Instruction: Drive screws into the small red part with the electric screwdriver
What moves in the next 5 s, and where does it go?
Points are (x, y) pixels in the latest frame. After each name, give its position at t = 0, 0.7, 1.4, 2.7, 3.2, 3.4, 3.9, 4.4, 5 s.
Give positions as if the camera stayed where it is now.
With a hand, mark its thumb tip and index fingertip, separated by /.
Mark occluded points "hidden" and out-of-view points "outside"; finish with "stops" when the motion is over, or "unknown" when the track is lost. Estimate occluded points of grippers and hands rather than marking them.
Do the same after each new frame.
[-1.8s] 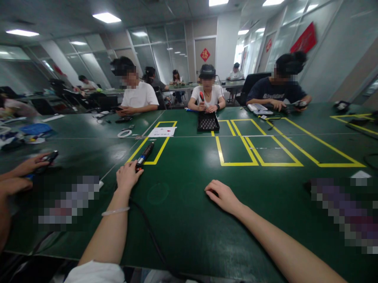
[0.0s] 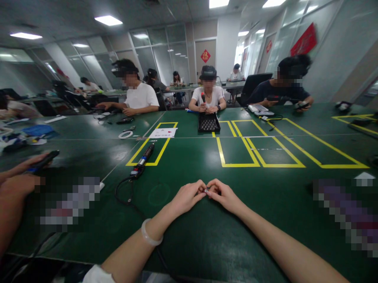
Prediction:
black and blue electric screwdriver: (144, 160) (144, 160) (170, 161) (214, 174) (193, 165) (166, 162) (143, 160) stops
left hand: (206, 195)/(207, 193) (142, 172)/(138, 165) (170, 176)/(165, 166) (207, 197)/(207, 180) (185, 182)/(186, 169) (162, 175)/(160, 164) (141, 172)/(133, 165) (168, 169)/(168, 168) (206, 195)/(210, 183)

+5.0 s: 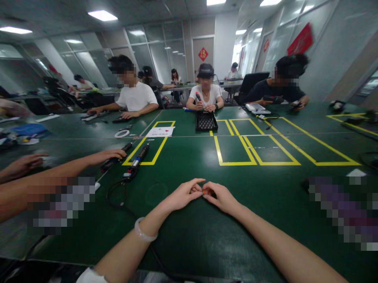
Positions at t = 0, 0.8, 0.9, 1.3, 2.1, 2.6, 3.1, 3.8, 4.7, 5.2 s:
black and blue electric screwdriver: (138, 161) (138, 161) (138, 161) (138, 161) (140, 160) (156, 160) (196, 168) (209, 173) (169, 160) (142, 159)
left hand: (203, 194)/(207, 182) (205, 195)/(207, 187) (205, 194)/(206, 190) (194, 181)/(196, 180) (143, 174)/(137, 168) (159, 175)/(154, 168) (193, 189)/(194, 173) (203, 198)/(205, 179) (167, 172)/(162, 162) (140, 170)/(134, 164)
right hand: (205, 196)/(204, 194) (206, 188)/(209, 196) (206, 188)/(208, 195) (205, 192)/(205, 190) (205, 193)/(205, 192) (204, 193)/(204, 192) (204, 193)/(205, 191) (205, 194)/(207, 196) stops

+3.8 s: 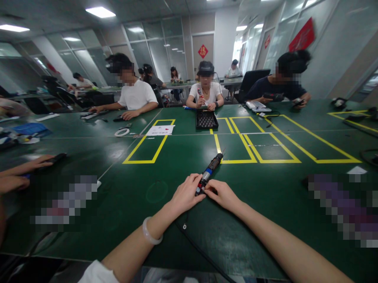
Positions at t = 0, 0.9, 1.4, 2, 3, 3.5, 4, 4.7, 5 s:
black and blue electric screwdriver: (209, 171) (169, 158) (142, 157) (142, 155) (141, 158) (141, 158) (141, 158) (144, 157) (152, 157)
left hand: (203, 195)/(205, 177) (167, 170)/(163, 161) (141, 169)/(134, 162) (140, 166)/(136, 167) (204, 193)/(207, 188) (206, 192)/(208, 188) (185, 172)/(187, 169) (146, 169)/(139, 165) (156, 170)/(149, 167)

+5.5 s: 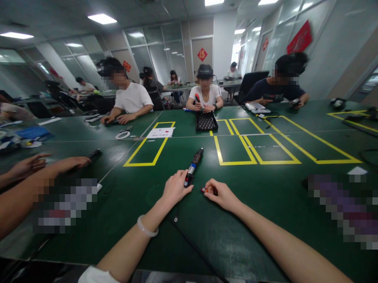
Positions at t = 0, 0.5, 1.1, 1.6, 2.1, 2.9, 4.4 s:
black and blue electric screwdriver: (193, 167) (209, 172) (204, 169) (157, 159) (141, 159) (134, 159) (134, 160)
left hand: (191, 186)/(189, 171) (204, 196)/(205, 178) (198, 188)/(197, 173) (155, 171)/(150, 163) (139, 169)/(133, 164) (133, 170)/(128, 170) (204, 192)/(206, 187)

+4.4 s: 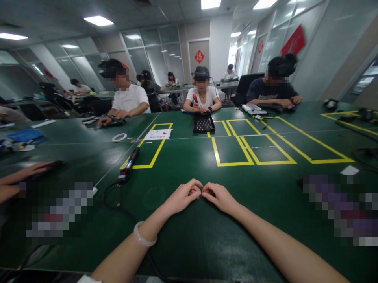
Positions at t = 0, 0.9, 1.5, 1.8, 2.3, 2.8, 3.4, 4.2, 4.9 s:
black and blue electric screwdriver: (130, 164) (131, 160) (134, 161) (154, 161) (200, 169) (207, 173) (208, 173) (148, 162) (126, 163)
left hand: (202, 194)/(204, 189) (140, 167)/(132, 161) (141, 174)/(133, 170) (158, 175)/(151, 170) (195, 192)/(196, 176) (199, 197)/(202, 180) (205, 193)/(204, 177) (147, 174)/(141, 168) (128, 176)/(123, 176)

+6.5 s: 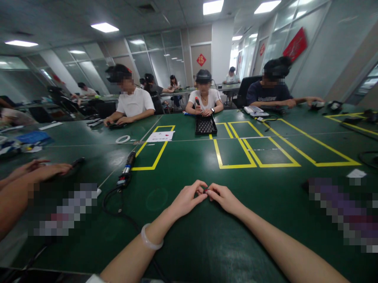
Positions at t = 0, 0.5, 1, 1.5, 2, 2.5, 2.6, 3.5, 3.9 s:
black and blue electric screwdriver: (128, 168) (128, 168) (129, 165) (129, 167) (144, 166) (192, 169) (199, 171) (207, 174) (191, 170)
small red part: (207, 191) (206, 190) (207, 190) (209, 189) (208, 191) (208, 190) (209, 190) (204, 191) (184, 186)
left hand: (207, 195)/(208, 189) (205, 192)/(207, 191) (144, 174)/(132, 167) (134, 179)/(125, 176) (152, 175)/(142, 172) (192, 189)/(189, 175) (196, 193)/(196, 177) (204, 194)/(202, 178) (186, 189)/(186, 173)
right hand: (207, 191)/(210, 198) (207, 194)/(207, 192) (208, 194)/(207, 191) (209, 194)/(207, 190) (207, 196)/(208, 193) (208, 194)/(208, 191) (208, 193)/(209, 190) (206, 196)/(204, 193) (208, 196)/(205, 192)

